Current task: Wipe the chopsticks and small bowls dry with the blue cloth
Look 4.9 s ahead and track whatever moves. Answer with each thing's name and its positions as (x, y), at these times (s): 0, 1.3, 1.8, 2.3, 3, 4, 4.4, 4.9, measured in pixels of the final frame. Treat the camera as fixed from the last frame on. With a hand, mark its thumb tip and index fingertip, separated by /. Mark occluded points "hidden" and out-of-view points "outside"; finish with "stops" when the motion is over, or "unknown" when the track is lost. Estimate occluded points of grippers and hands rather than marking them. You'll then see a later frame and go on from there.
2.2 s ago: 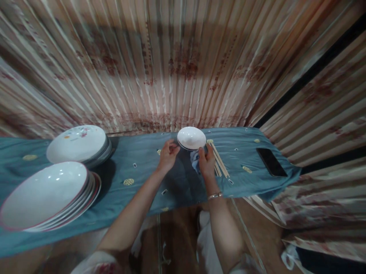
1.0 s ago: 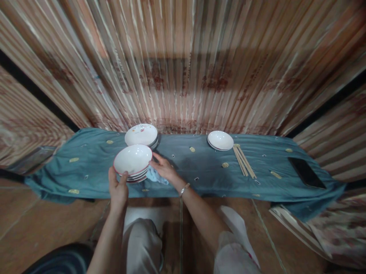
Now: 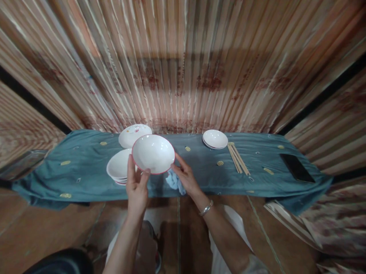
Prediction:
white bowl with red rim: (153, 155) (181, 161) (182, 160) (183, 159) (181, 161) (182, 161) stops
blue cloth: hidden (185, 159) (180, 166) (175, 159) (180, 154) (186, 171) (183, 175) (176, 167)
left hand: (149, 168)/(130, 153) (175, 162)/(168, 156) stops

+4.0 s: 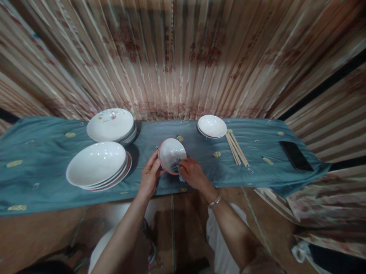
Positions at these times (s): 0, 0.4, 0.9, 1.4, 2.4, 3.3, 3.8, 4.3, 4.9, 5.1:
blue cloth: (178, 167) (173, 173) (164, 164) (164, 154) (177, 154) (171, 171) (167, 163) (167, 157) (174, 159) (173, 163)
left hand: (162, 158)/(160, 150) (161, 158)/(161, 150) (162, 159)/(159, 151) (165, 162)/(159, 152) (167, 163)/(161, 151) (167, 164)/(161, 151) (167, 165)/(162, 152) stops
right hand: (181, 166)/(176, 168) (176, 170)/(168, 169) (169, 165)/(160, 157) (167, 159)/(161, 146) (186, 158)/(183, 153) (173, 176)/(170, 177) (167, 169)/(164, 155) (167, 166)/(167, 156) (172, 169)/(173, 162) (174, 171)/(172, 168)

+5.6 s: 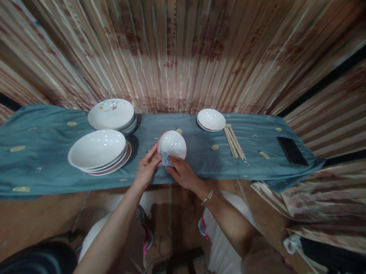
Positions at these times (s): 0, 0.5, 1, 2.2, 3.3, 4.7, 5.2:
blue cloth: (166, 159) (164, 153) (163, 149) (174, 145) (166, 155) (169, 152) (170, 158)
right hand: (166, 167)/(161, 162) (160, 156)/(161, 158) (164, 147)/(161, 154) (175, 152)/(170, 144) (169, 162)/(160, 158) (173, 158)/(167, 153) (175, 160)/(169, 164)

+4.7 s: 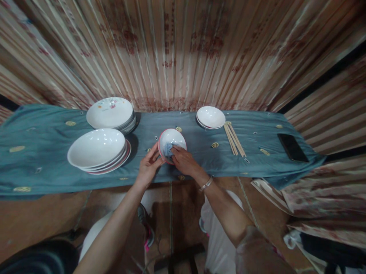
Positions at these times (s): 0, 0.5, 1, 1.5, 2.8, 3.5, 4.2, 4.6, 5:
white bowl with red rim: (172, 145) (173, 145) (173, 145) (172, 146) (173, 147) (174, 147) (177, 147) (181, 149) (180, 145)
blue cloth: (169, 150) (170, 156) (164, 148) (167, 136) (175, 158) (173, 157) (182, 156) (202, 138) (203, 139)
left hand: (166, 158)/(159, 142) (167, 157)/(160, 141) (166, 158)/(160, 142) (167, 158)/(160, 141) (165, 157)/(161, 142) (169, 161)/(162, 146) (174, 156)/(173, 144) (180, 157)/(177, 152) (180, 151)/(178, 152)
right hand: (172, 156)/(167, 151) (175, 158)/(169, 163) (165, 153)/(157, 146) (168, 145)/(165, 132) (176, 160)/(171, 161) (172, 159)/(168, 153) (182, 156)/(177, 150) (202, 137)/(197, 135) (203, 138)/(199, 137)

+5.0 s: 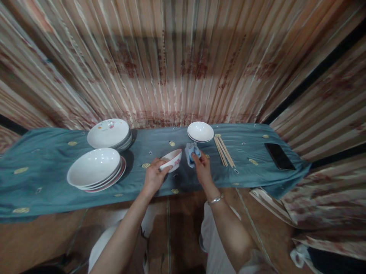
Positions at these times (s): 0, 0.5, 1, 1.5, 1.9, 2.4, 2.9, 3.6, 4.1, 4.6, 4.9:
white bowl with red rim: (171, 161) (164, 157) (161, 158) (163, 159) (163, 158) (160, 157) (159, 157) (160, 155) (160, 154) (165, 151) (168, 151)
blue cloth: (192, 154) (162, 155) (159, 152) (173, 147) (175, 147) (177, 155) (174, 159) (166, 167) (159, 168) (157, 166) (159, 161)
left hand: (171, 166)/(170, 167) (157, 158)/(159, 157) (150, 155)/(154, 156) (151, 155)/(155, 157) (148, 156)/(153, 155) (145, 158)/(150, 151) (146, 157)/(151, 151) (148, 155)/(155, 149) (148, 154)/(157, 151) (149, 152)/(160, 153) (153, 153)/(162, 152)
right hand: (192, 153)/(189, 152) (160, 166)/(158, 151) (162, 156)/(157, 146) (176, 149)/(172, 142) (178, 149)/(174, 144) (173, 156)/(174, 151) (167, 164)/(174, 154) (161, 178)/(170, 161) (161, 179)/(159, 162) (159, 175)/(155, 161) (161, 168)/(156, 154)

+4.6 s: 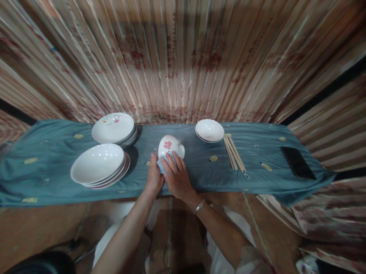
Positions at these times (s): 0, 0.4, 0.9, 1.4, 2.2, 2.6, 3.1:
white bowl with red rim: (170, 150) (174, 150) hidden hidden (175, 157) (173, 155) (167, 157)
blue cloth: (162, 165) (164, 160) (168, 156) (179, 146) (188, 146) (187, 150) (184, 150)
right hand: (164, 174)/(159, 160) (166, 168)/(161, 153) (170, 162)/(166, 148) (181, 151)/(178, 140) (188, 142)/(184, 144) (187, 144)/(182, 145) (185, 149)/(180, 148)

